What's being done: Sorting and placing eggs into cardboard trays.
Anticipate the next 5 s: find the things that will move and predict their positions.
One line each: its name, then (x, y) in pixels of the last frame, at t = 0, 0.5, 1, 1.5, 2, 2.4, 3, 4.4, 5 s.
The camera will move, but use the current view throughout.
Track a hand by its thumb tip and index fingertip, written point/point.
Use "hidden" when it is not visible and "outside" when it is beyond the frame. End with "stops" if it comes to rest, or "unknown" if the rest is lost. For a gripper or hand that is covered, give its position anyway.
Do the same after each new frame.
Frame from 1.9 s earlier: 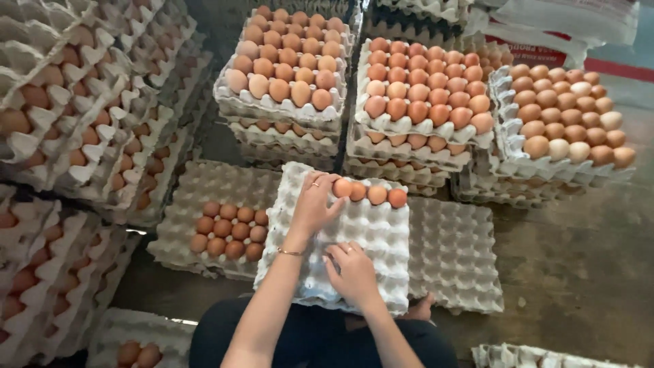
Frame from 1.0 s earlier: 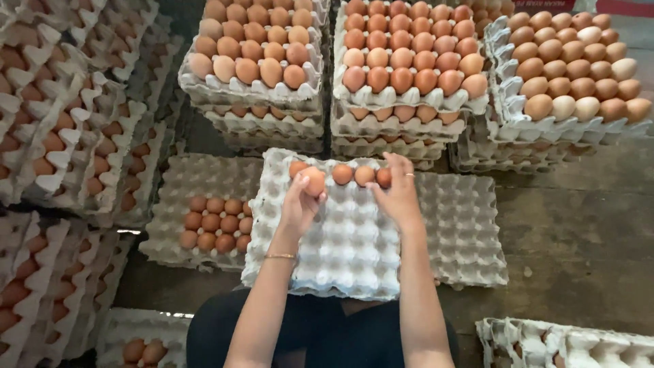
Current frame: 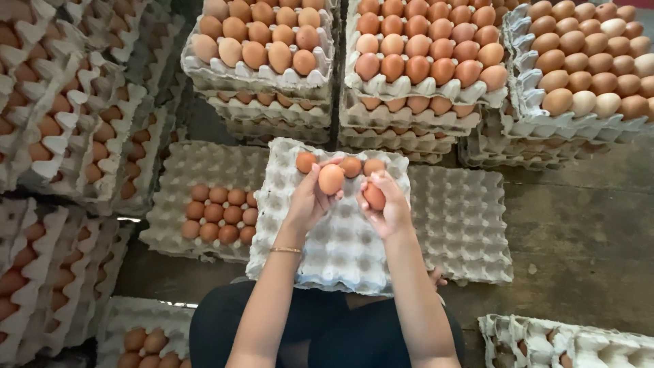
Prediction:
light brown egg: (331, 179) (334, 181) (327, 182) (332, 182) (324, 190) (326, 202) hidden hidden (170, 231)
reddish brown egg: (374, 196) (366, 190) (366, 184) (367, 180) (353, 179) (334, 180) (76, 342) (134, 356) hidden
left hand: (314, 162)/(336, 157) (324, 169)/(339, 162) (310, 161)/(333, 160) (321, 167)/(333, 163) (311, 167)/(320, 176) (325, 171)/(340, 170) (115, 329)/(114, 314) (174, 334)/(171, 327) (185, 235)/(164, 222)
right hand: (377, 175)/(378, 180) (376, 187)/(372, 171) (384, 168)/(366, 168) (391, 166)/(363, 164) (345, 187)/(361, 166) (340, 195)/(346, 163) (333, 200)/(327, 184) (341, 207)/(333, 199) (338, 215)/(329, 205)

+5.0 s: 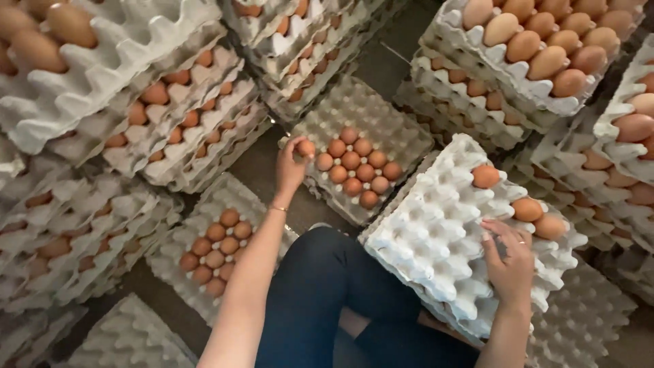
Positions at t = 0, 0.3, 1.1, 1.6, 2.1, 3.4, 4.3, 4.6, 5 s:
brown egg: (484, 176) (484, 176) (473, 174) (517, 226) (457, 216) (266, 208) (299, 137) (298, 138) (289, 136)
left hand: (311, 160)/(304, 139) (313, 160)/(311, 142) (461, 188)/(476, 163) (511, 252)/(519, 204) (444, 195)/(463, 197) (253, 197)/(264, 191) (298, 142)/(299, 130) (290, 140)/(293, 124) (290, 137)/(286, 132)
right hand: (484, 240)/(481, 225) (484, 231)/(479, 223) (476, 233)/(475, 224) (467, 232)/(472, 225) (474, 234)/(472, 225) (493, 236)/(490, 223) stops

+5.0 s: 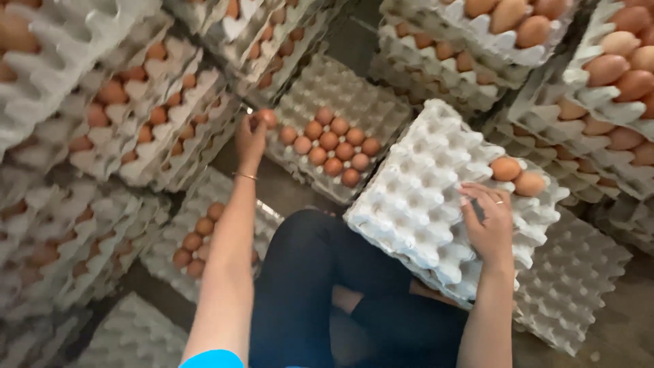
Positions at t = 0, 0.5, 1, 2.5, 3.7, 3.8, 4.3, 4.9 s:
brown egg: (265, 120) (179, 253) (195, 291) hidden (226, 281) (235, 280) stops
left hand: (266, 120)/(262, 116) (188, 258)/(173, 251) (210, 293)/(196, 282) (216, 270)/(202, 265) (214, 282)/(214, 262) (216, 276)/(210, 262) (231, 270)/(207, 257) (276, 234)/(261, 212)
right hand: (461, 197)/(458, 191) (476, 193)/(476, 194) (469, 187)/(465, 180) (468, 184)/(464, 179) (470, 183)/(466, 179) (472, 183)/(469, 181) (471, 186)/(465, 179) (560, 192)/(577, 174)

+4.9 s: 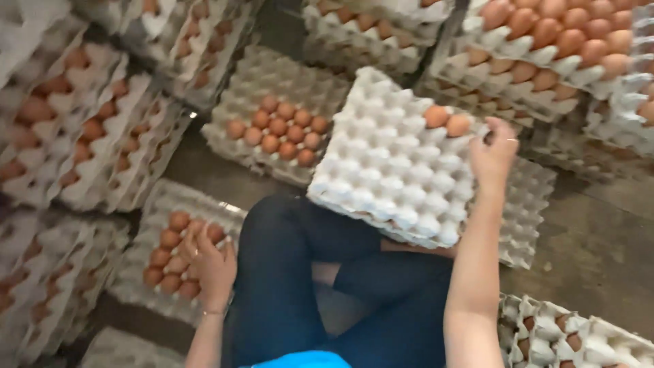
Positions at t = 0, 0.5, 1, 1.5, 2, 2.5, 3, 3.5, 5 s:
brown egg: (436, 117) (427, 121) (437, 135) (403, 160) hidden hidden hidden hidden hidden
tan egg: (458, 125) (455, 131) (491, 145) (457, 155) (397, 159) (312, 137) (239, 120) (213, 126) hidden
left hand: (229, 244)/(206, 224) (425, 133)/(436, 96) (444, 121)/(449, 108) (412, 140)/(418, 135) (376, 147)/(379, 146) (316, 149)/(314, 135) (243, 119)/(236, 117) (214, 130)/(214, 122) (234, 115)/(233, 108)
right hand: (479, 139)/(488, 120) (449, 139)/(478, 122) (525, 145)/(511, 119) (467, 165)/(460, 131) (393, 175)/(412, 145) (355, 185)/(365, 148) (346, 186)/(347, 167) (347, 185)/(349, 167) (352, 185)/(353, 168)

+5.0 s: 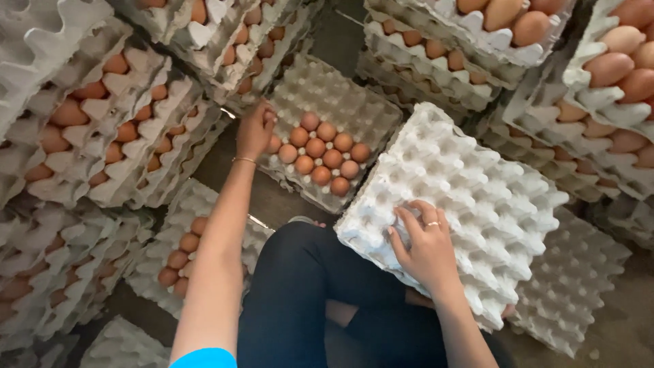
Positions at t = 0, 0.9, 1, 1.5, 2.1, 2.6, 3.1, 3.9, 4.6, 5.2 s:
whitish cardboard egg tray: (451, 213) (422, 209) (367, 224) outside outside outside hidden hidden hidden hidden
orange-tan egg: hidden hidden hidden hidden hidden hidden (453, 184) (477, 210) (600, 273) (544, 276)
left hand: (275, 119)/(275, 111) (319, 225)/(311, 191) (265, 246)/(259, 212) outside (160, 334)/(135, 327) (378, 204)/(384, 184) (454, 202)/(444, 171) (476, 233)/(488, 195) (424, 161)/(432, 150) (436, 168)/(437, 150)
right hand: (390, 227)/(394, 211) (510, 287)/(508, 261) (469, 289)/(451, 257) outside outside/(270, 356) (500, 241)/(505, 227) (522, 194)/(528, 181) (493, 211)/(482, 192) (596, 271)/(607, 263) (528, 274)/(552, 276)

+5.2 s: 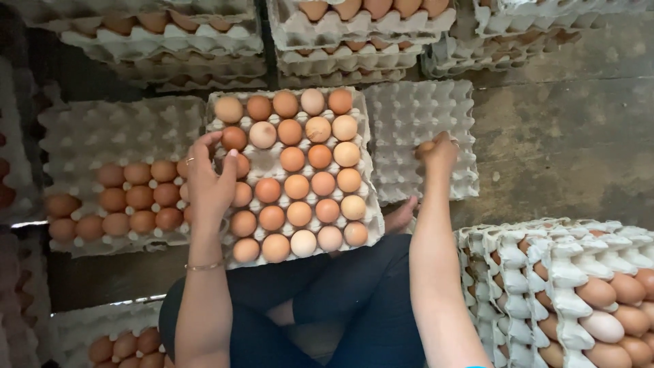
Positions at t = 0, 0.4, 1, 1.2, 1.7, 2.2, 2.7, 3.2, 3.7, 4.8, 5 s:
cream egg: (354, 208) (354, 208) (354, 209) (360, 207) (389, 155) (449, 137) (446, 146) (442, 150) (434, 157) stops
pale pinkish egg with a spot: (263, 135) (263, 135) (263, 135) (263, 135) (263, 135) (263, 135) (263, 135) (263, 135) (254, 145) (283, 182) (284, 181)
pale tan speckled egg: (318, 129) (318, 129) (318, 129) (318, 129) (318, 129) (318, 129) (318, 129) (318, 129) (307, 138) (329, 178) (328, 176)
left hand: (235, 153)/(222, 133) (238, 156)/(219, 135) (234, 155)/(216, 134) (233, 155)/(216, 133) (235, 156)/(218, 135) (233, 154)/(218, 133) (232, 153)/(218, 131) (237, 157)/(222, 135) (263, 161)/(246, 134) (256, 174)/(282, 156) (260, 172)/(289, 157)
right hand: (414, 157)/(433, 145) (404, 148)/(422, 139) (350, 223)/(357, 188) (368, 225)/(358, 190) (396, 162)/(377, 131) (443, 143)/(453, 126) (442, 155)/(450, 143) (445, 132)/(457, 117) (304, 149)/(305, 120) (348, 174)/(321, 152) (346, 165)/(316, 146)

